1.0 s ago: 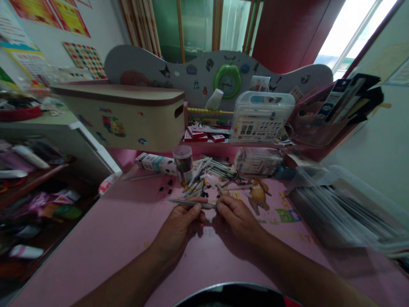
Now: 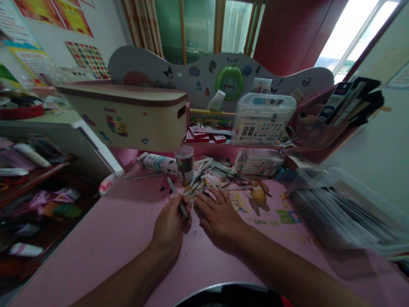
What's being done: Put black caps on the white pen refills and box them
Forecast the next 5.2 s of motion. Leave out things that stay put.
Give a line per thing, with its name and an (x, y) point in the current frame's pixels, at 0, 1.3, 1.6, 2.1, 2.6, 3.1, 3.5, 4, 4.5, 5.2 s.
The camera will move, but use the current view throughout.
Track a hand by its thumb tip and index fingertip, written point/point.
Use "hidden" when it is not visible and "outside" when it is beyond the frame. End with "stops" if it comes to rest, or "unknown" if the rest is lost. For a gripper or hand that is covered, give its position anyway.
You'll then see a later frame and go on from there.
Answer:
white pen with dark tip: (178, 197) (171, 191) (177, 192) (174, 190) (185, 196) (205, 198) (214, 203) (215, 210) stops
left hand: (182, 192)/(186, 202) (172, 184)/(175, 191) (179, 186)/(182, 193) (180, 187)/(184, 190) (192, 196)/(193, 195) (205, 205)/(209, 210) (209, 212)/(214, 219) (212, 216)/(208, 230) (211, 217)/(210, 229) (211, 218)/(212, 229)
right hand: (200, 221)/(193, 200) (200, 214)/(199, 215) (199, 213)/(196, 209) (209, 210)/(206, 212) (216, 207)/(210, 209) (228, 191)/(228, 191) (229, 193)/(225, 193) (225, 206)/(221, 207) (221, 200)/(221, 208) (219, 212)/(219, 214)

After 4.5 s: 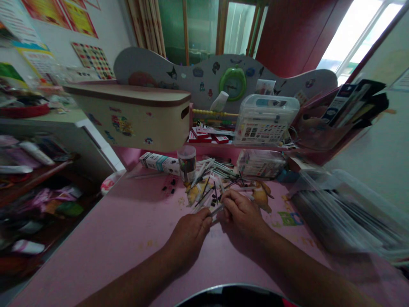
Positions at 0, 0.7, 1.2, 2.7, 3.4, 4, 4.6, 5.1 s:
white pen with dark tip: (215, 211) (216, 213) (300, 168) hidden hidden hidden hidden hidden
white pen barrel: hidden hidden hidden (203, 200) (203, 202) (203, 197) (202, 198) (210, 206)
left hand: (213, 217)/(212, 229) (212, 219)/(213, 229) (202, 210)/(206, 197) (196, 201)/(199, 199) (198, 212)/(202, 204) (205, 210)/(206, 197) (204, 202)/(205, 202) (208, 213)/(213, 210)
right hand: (223, 201)/(223, 208) (221, 212)/(221, 215) (307, 190)/(308, 195) (228, 206)/(229, 210) (215, 203)/(212, 197) (220, 199)/(219, 199) (234, 195)/(229, 197) (236, 201)/(234, 207)

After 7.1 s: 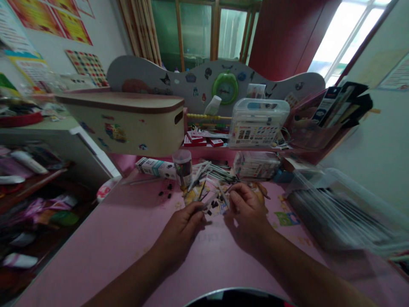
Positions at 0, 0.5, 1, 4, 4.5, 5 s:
white pen barrel: (206, 205) (192, 190) (194, 195) (204, 211) stops
left hand: (204, 213)/(209, 214) (194, 200)/(194, 201) (197, 205)/(198, 203) (204, 217)/(211, 215) stops
right hand: (228, 194)/(229, 195) (227, 200)/(222, 201) (223, 201)/(221, 204) unknown

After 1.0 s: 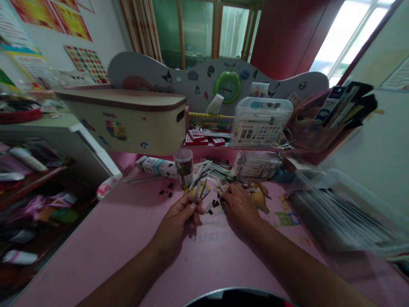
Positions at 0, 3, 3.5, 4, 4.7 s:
white pen barrel: (195, 194) (205, 210) (207, 211) (207, 211) (209, 208)
left hand: (198, 204)/(199, 202) (205, 216)/(213, 214) stops

